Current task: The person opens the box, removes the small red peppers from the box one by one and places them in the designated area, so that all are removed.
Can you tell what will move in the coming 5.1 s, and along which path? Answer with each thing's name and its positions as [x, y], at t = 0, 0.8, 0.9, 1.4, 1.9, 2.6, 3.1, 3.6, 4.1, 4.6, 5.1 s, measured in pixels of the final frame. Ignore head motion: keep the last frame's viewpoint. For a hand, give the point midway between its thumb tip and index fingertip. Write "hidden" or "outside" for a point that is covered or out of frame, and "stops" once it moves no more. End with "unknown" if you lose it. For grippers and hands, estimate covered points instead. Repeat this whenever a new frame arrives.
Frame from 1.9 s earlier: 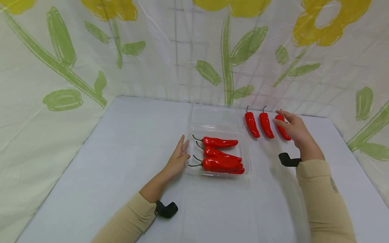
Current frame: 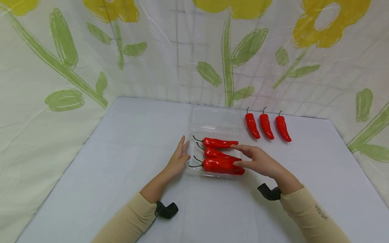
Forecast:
red pepper: [221, 165] [221, 165] [221, 165] [219, 165] [219, 163] [227, 162] [237, 157] [251, 153] [264, 150] [273, 150] [283, 147]
right hand: [230, 156] [223, 162] [222, 162] [218, 167] [218, 165] [224, 163] [235, 158] [250, 154] [264, 150] [274, 150] [284, 147]

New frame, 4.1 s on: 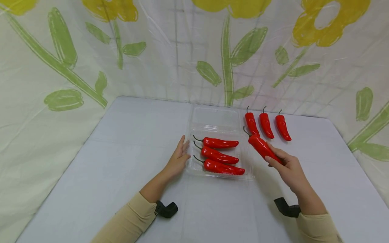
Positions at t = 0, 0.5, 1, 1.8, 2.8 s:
red pepper: [264, 149] [273, 149] [283, 146] [292, 136] [300, 127]
right hand: [264, 150] [274, 149] [284, 146] [290, 135] [299, 123]

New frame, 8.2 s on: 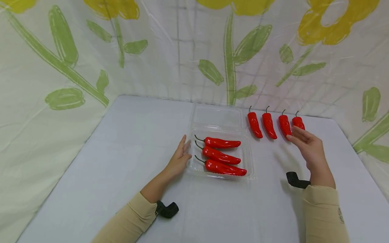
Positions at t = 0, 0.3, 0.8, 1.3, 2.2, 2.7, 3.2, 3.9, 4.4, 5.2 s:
red pepper: [224, 168] [224, 168] [224, 168] [224, 168] [224, 168] [224, 168] [222, 169] [218, 170] [216, 169] [216, 167]
right hand: [289, 129] [280, 132] [265, 142] [249, 151] [226, 165] [222, 167] [221, 171] [217, 171] [213, 168] [211, 165]

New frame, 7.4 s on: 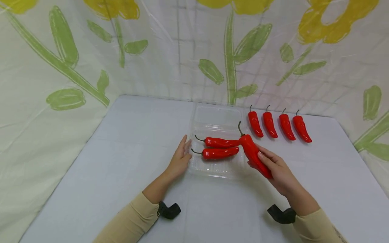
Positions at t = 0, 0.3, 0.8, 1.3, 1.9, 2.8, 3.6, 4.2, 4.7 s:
red pepper: [255, 156] [260, 156] [266, 155] [267, 157] [264, 158] [263, 161] [261, 164] [262, 167] [262, 167]
right hand: [253, 149] [261, 149] [267, 149] [267, 152] [264, 153] [266, 157] [265, 160] [264, 148] [249, 139]

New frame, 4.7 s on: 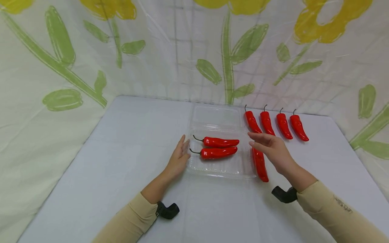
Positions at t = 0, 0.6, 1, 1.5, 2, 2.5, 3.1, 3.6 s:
red pepper: [218, 153] [218, 153] [218, 153] [217, 154] [215, 157] [213, 159] stops
right hand: [247, 138] [226, 150] [221, 154] [216, 155] [213, 158] [208, 162] [204, 158] [204, 158]

